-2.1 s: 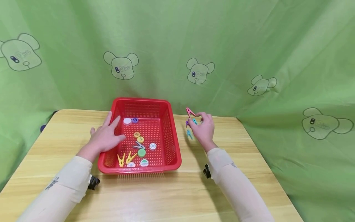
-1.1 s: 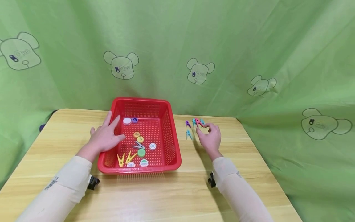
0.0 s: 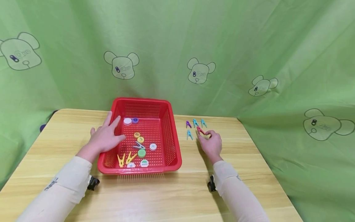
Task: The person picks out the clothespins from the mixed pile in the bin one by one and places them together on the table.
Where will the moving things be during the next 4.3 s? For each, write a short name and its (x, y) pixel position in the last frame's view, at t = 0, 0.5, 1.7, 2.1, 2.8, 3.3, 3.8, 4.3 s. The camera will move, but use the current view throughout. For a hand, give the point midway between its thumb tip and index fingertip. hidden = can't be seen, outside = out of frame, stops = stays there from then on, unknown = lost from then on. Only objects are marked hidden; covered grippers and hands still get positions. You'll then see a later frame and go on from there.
right hand: (210, 135) (209, 137) (208, 130) (201, 115) (175, 109) (161, 111) (149, 122) (147, 134)

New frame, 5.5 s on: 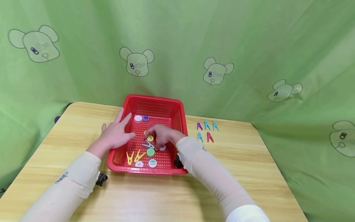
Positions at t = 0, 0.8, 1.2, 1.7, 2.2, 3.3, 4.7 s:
pale gray-blue clothespin: (149, 145) (148, 145) (146, 142) (142, 138) (145, 126) (180, 117) (214, 134)
right hand: (158, 143) (158, 144) (156, 141) (153, 138) (157, 126) (189, 120) (224, 136)

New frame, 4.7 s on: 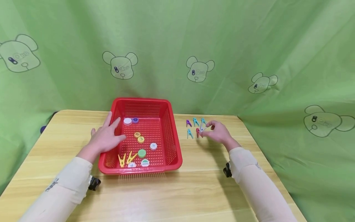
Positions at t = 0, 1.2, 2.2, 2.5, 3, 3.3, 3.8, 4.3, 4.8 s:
pale gray-blue clothespin: (202, 129) (211, 138) (211, 138) (211, 138) (211, 134) (209, 132) stops
right hand: (212, 130) (220, 138) (223, 139) (222, 140) (220, 136) (218, 135) (216, 135) (217, 133) (217, 122)

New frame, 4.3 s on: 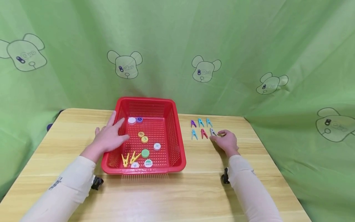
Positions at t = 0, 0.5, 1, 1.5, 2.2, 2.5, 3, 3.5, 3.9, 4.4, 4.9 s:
right hand: (223, 135) (223, 123) (210, 108) (187, 102) (169, 103) (164, 104) (152, 115) (145, 130) (144, 139) (144, 146) (145, 150)

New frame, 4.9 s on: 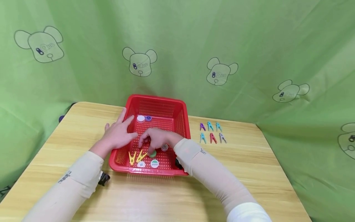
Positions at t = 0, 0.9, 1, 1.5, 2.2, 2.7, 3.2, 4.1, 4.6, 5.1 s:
yellow clothespin: (141, 156) (141, 156) (141, 156) (140, 156) (140, 153) (143, 142) (148, 130) (175, 111) (190, 110) (201, 119)
right hand: (152, 150) (154, 152) (154, 152) (153, 152) (153, 149) (158, 141) (162, 131) (188, 115) (201, 115) (210, 124)

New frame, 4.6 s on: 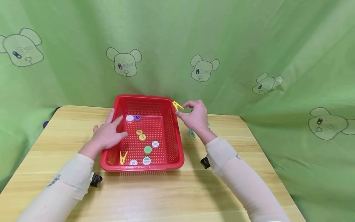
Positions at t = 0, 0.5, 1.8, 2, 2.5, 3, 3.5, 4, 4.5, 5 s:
yellow clothespin: (177, 106) (188, 114) (196, 139) (195, 140) (195, 144) stops
right hand: (188, 111) (197, 119) (205, 143) (205, 145) (204, 148) (203, 150) (203, 151) (205, 134) (195, 116) (170, 112)

